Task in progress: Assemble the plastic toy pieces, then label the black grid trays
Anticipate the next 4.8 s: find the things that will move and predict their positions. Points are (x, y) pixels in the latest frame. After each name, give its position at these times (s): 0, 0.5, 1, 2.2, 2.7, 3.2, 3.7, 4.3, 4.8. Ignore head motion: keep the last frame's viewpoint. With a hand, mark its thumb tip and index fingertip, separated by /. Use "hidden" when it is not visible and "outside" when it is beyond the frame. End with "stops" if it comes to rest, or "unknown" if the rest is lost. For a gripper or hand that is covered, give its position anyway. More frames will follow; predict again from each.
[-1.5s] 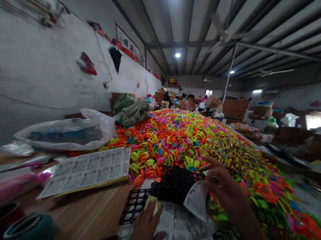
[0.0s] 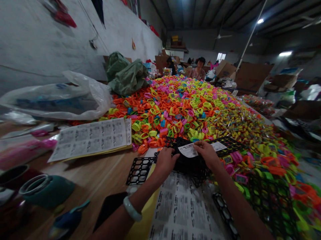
label sheet with yellow backing: (176, 208) (176, 208) (176, 208) (176, 208) (176, 208) (176, 208) (184, 236) (183, 235) (183, 231)
white printed label: (189, 151) (183, 153) (189, 154) (183, 153) (181, 151) (212, 149) (205, 154) stops
black grid tray: (187, 160) (175, 148) (180, 150) (180, 155) (193, 153) (225, 161) (200, 185) stops
left hand: (178, 155)/(175, 153) (173, 153)/(175, 153) (176, 151)/(173, 149) (179, 157)/(176, 159) (177, 151)/(176, 155) (152, 189)/(149, 185) outside outside/(141, 229) outside/(149, 228)
right hand: (192, 146)/(194, 146) (182, 141)/(185, 143) (186, 142)/(191, 144) (181, 148)/(183, 137) (182, 166)/(178, 153) (213, 158)/(212, 146) outside outside outside

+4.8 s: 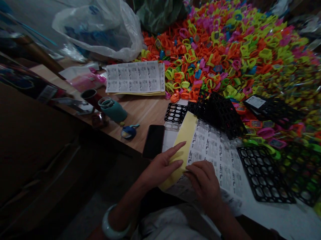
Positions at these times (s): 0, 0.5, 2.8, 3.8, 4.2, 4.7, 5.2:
label sheet with yellow backing: (203, 157) (201, 157) (197, 160) (189, 160) (190, 158) (197, 152) (224, 138)
white printed label: (193, 177) (184, 182) (283, 114) stops
white printed label: hidden hidden hidden (193, 156) (195, 153) (244, 129) (262, 121)
left hand: (184, 162)/(185, 143) (181, 157)/(181, 141) (175, 134)/(172, 133) (179, 166)/(182, 163) (182, 169)/(186, 165) (168, 144)/(165, 136) (213, 123)/(225, 109)
right hand: (190, 174)/(187, 168) (192, 180)/(186, 179) (301, 101)/(320, 91) (197, 157)/(196, 160) (194, 162)/(193, 167) (254, 128)/(250, 130) (276, 126)/(270, 127)

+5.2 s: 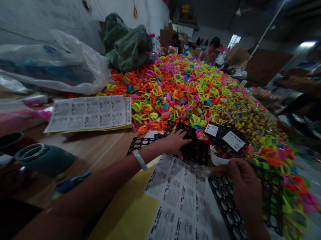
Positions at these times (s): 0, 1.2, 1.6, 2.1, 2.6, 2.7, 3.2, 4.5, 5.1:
label sheet with yellow backing: (168, 203) (168, 203) (168, 203) (168, 203) (168, 203) (168, 203) (143, 233) hidden (162, 209)
white printed label: (219, 157) (178, 152) (177, 161) (175, 161) (189, 152) (215, 134) (218, 137) stops
black grid tray: (188, 141) (166, 184) (163, 188) (166, 195) (180, 165) (209, 137) (215, 134) stops
white printed label: hidden hidden hidden hidden hidden hidden (159, 194) (213, 167) (221, 169)
black grid tray: hidden (182, 137) (182, 137) (182, 137) (182, 137) (182, 137) (182, 137) (182, 137) (188, 147)
left hand: (183, 158)/(192, 141) (164, 167)/(167, 167) (164, 169)/(167, 169) (162, 170)/(168, 170) (148, 155)/(160, 161) (144, 166)/(144, 160) (141, 206)/(139, 191) unknown
right hand: (230, 163)/(228, 162) (191, 164)/(184, 158) (183, 176)/(177, 168) (173, 178)/(173, 154) (209, 166)/(199, 155) (223, 149)/(220, 136) (157, 209)/(153, 208) (223, 167)/(222, 168) (234, 170)/(230, 172)

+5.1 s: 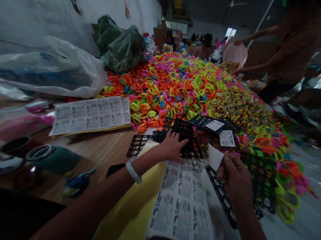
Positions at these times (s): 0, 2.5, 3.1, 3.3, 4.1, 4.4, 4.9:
label sheet with yellow backing: (163, 197) (158, 205) (157, 207) (159, 208) (156, 204) (154, 214) (154, 214)
white printed label: (215, 157) (209, 166) stops
black grid tray: (185, 140) (202, 161) stops
white printed label: hidden (162, 155) (164, 154) (164, 158) (199, 140) (189, 144) (189, 143)
black grid tray: (139, 145) (139, 145) (139, 145) (139, 145) (139, 145) (142, 149) (131, 132)
left hand: (184, 161)/(188, 139) (138, 165)/(137, 160) (155, 166)/(158, 164) (157, 171)/(159, 170) (146, 173)/(150, 169) (137, 146)/(133, 146) (117, 134)/(118, 128)
right hand: (226, 157)/(223, 159) (225, 136)/(222, 138) (164, 162)/(161, 161) (163, 164)/(162, 165) (204, 140)/(204, 142) (197, 141)/(195, 143) (196, 140)/(195, 142)

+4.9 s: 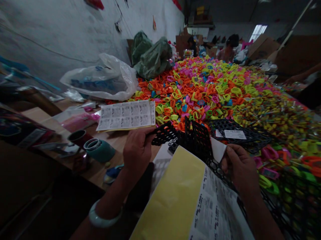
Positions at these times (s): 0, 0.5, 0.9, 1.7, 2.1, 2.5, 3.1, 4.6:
label sheet with yellow backing: (191, 200) (191, 200) (191, 200) (191, 200) (191, 200) (191, 200) (191, 200) outside
white printed label: (218, 149) (223, 146) (189, 152) (183, 165) (183, 166) (183, 161) (181, 161) (225, 136)
black grid tray: (165, 133) (185, 147) (185, 165) (182, 168) (183, 168) (183, 165) (182, 165) (235, 142)
left hand: (153, 134)/(153, 129) (182, 172)/(193, 169) (172, 177)/(176, 166) (176, 162)/(170, 161) (174, 167)/(171, 162) (171, 166)/(171, 161) (171, 156)/(170, 153) (146, 236)/(156, 220)
right hand: (228, 148)/(225, 150) (231, 148)/(229, 149) (201, 159)/(195, 155) (196, 168)/(190, 168) (189, 175)/(186, 166) (176, 183)/(174, 162) (193, 176)/(185, 168) outside/(165, 239)

